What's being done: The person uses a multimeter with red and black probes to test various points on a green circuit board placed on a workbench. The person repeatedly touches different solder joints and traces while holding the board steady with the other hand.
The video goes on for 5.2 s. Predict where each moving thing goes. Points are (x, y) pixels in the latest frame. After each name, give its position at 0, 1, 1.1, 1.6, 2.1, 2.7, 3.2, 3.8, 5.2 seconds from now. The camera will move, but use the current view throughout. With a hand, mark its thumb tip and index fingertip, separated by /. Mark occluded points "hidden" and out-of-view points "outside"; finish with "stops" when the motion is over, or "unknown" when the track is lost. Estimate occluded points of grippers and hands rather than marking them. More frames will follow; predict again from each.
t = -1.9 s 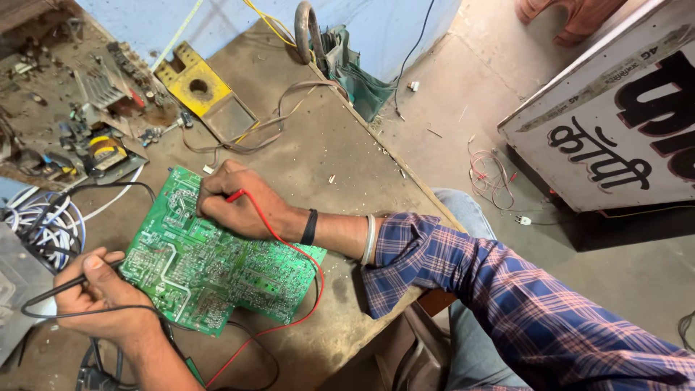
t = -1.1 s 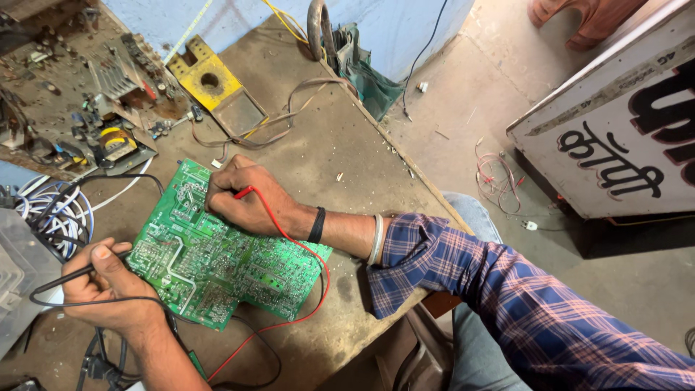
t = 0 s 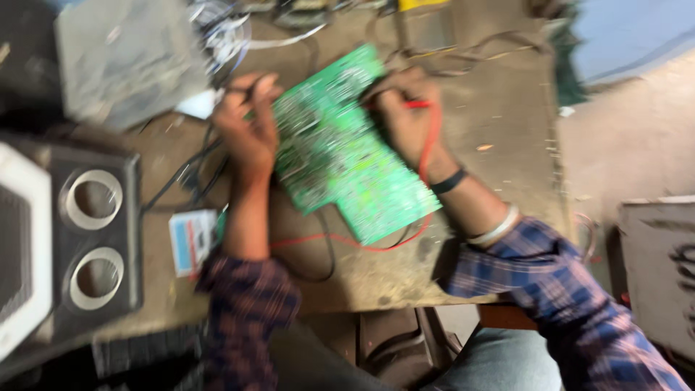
red test probe: (400, 104) (398, 91) (399, 91) (388, 96) (402, 97) (399, 98) (399, 95) (408, 93) (408, 85)
black test probe: (248, 93) (242, 77) (243, 76) (242, 78) (242, 78) (243, 79) stops
left hand: (262, 82)/(271, 77) (265, 68)/(267, 65) (265, 67)/(268, 65) (264, 68)/(267, 64) (265, 69)/(267, 66) stops
right hand: (385, 93)/(370, 101) (389, 80)/(372, 87) (388, 80)/(371, 89) (377, 89)/(363, 92) (393, 86)/(382, 102) (390, 84)/(378, 102) (391, 80)/(374, 94) (402, 77)/(386, 90) (405, 70)/(385, 75)

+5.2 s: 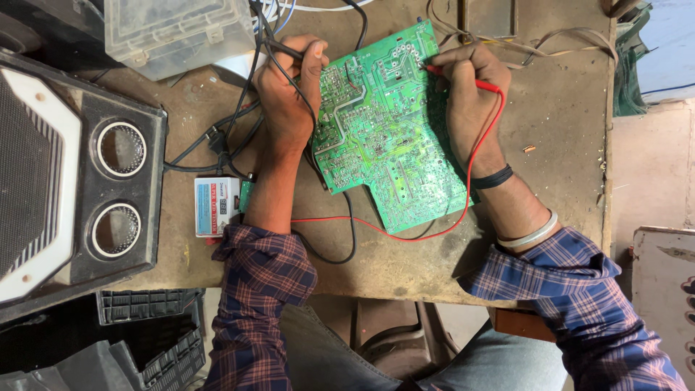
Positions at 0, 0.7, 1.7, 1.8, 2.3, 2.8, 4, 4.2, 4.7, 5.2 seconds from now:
red test probe: (462, 79) (461, 79) (459, 77) (461, 73) (456, 59) (455, 58) (448, 65) (449, 66) (447, 66) (443, 68)
right hand: (461, 62)/(438, 65) (460, 62)/(438, 66) (459, 64)/(439, 63) (458, 57)/(443, 54) (451, 46)/(445, 36) (449, 46)/(445, 38) (445, 55)/(433, 54) (446, 55)/(434, 54) (441, 50)/(435, 54) (438, 57)/(428, 57)

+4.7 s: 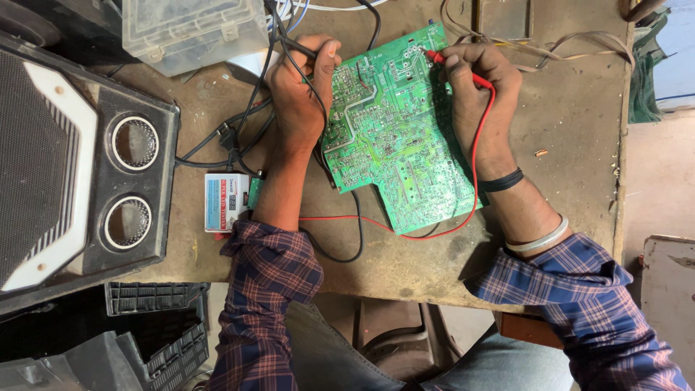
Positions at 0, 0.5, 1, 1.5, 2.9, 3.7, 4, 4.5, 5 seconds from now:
red test probe: (458, 71) (455, 72) (449, 79) (463, 93) (429, 132) (425, 134) (424, 132) (432, 130) (430, 132)
black test probe: (306, 51) (306, 51) (307, 52) (307, 51) (289, 44) stops
left hand: (332, 46)/(333, 43) (332, 48)/(335, 43) (332, 47)/(335, 43) (332, 46)/(333, 43) (311, 38)/(310, 30) (313, 39)/(313, 35) (311, 38)/(310, 38) (315, 42)/(314, 33) (315, 38)/(314, 29)
right hand: (453, 54)/(446, 58) (450, 61)/(440, 61) (438, 69)/(433, 69) (459, 79)/(444, 85) (414, 129)/(409, 127) (409, 134)/(403, 132) (409, 132)/(401, 127) (418, 130)/(409, 127) (416, 132)/(408, 129)

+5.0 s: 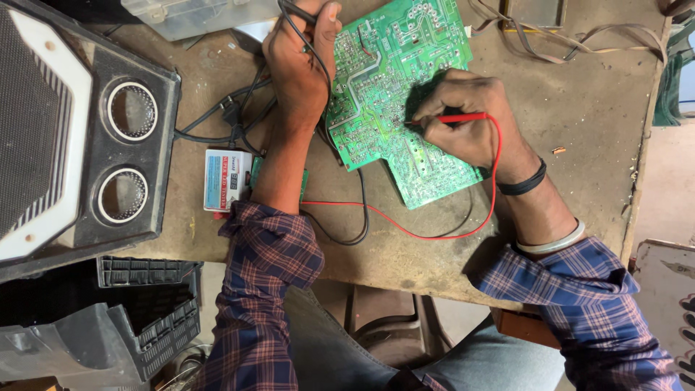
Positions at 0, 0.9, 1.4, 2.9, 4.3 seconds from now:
red test probe: (445, 119) (444, 119) (443, 117) (426, 127) (425, 134)
left hand: (332, 9)/outside (331, 8)/(331, 0) (331, 8)/(331, 0) (336, 15)/(331, 22) (337, 15)/(331, 16)
right hand: (430, 119)/(422, 115) (429, 122)/(421, 119) (429, 116)/(420, 114) (417, 135)/(410, 122) (413, 135)/(401, 130)

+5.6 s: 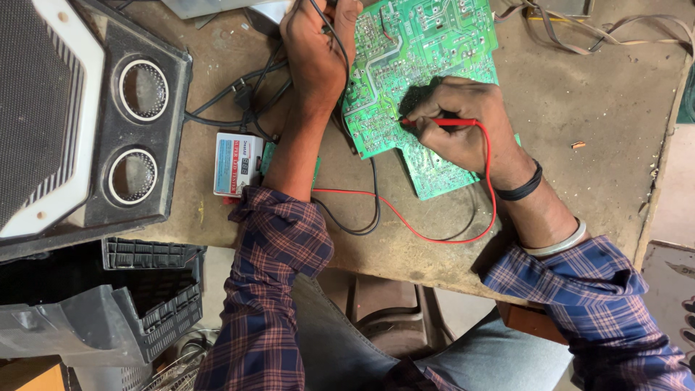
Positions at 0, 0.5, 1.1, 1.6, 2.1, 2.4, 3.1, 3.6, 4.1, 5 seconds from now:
red test probe: (439, 123) (442, 115) (424, 129) (423, 129) (421, 133) (422, 136) (420, 134) (418, 137) (418, 141) (420, 132)
left hand: outside outside/(350, 0) outside/(349, 6) outside/(347, 9) outside/(345, 6) outside/(351, 2) outside stops
right hand: (425, 122)/(416, 119) (424, 114)/(420, 109) (408, 125)/(407, 120) (410, 128)/(405, 121) (414, 127)/(406, 121) (413, 130)/(415, 131) (410, 129)/(408, 126) (409, 132)/(408, 130) (406, 135)/(407, 134) (412, 127)/(406, 122)

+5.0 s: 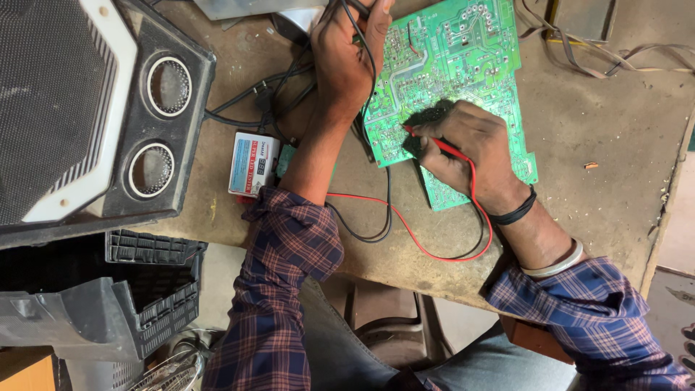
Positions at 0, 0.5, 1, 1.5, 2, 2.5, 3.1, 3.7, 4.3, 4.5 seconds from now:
red test probe: (437, 143) (436, 141) (437, 141) (436, 140) (421, 143) (422, 151) (421, 152) stops
left hand: (387, 9)/outside (386, 7)/outside (386, 8)/outside (386, 7)/outside (387, 9)/(376, 14) stops
right hand: (428, 139)/(423, 133) (425, 138)/(422, 131) (425, 140)/(420, 132) (425, 137)/(421, 131) (409, 148)/(399, 133) (412, 155)/(400, 143) (412, 157)/(400, 145) (406, 153)/(394, 139) stops

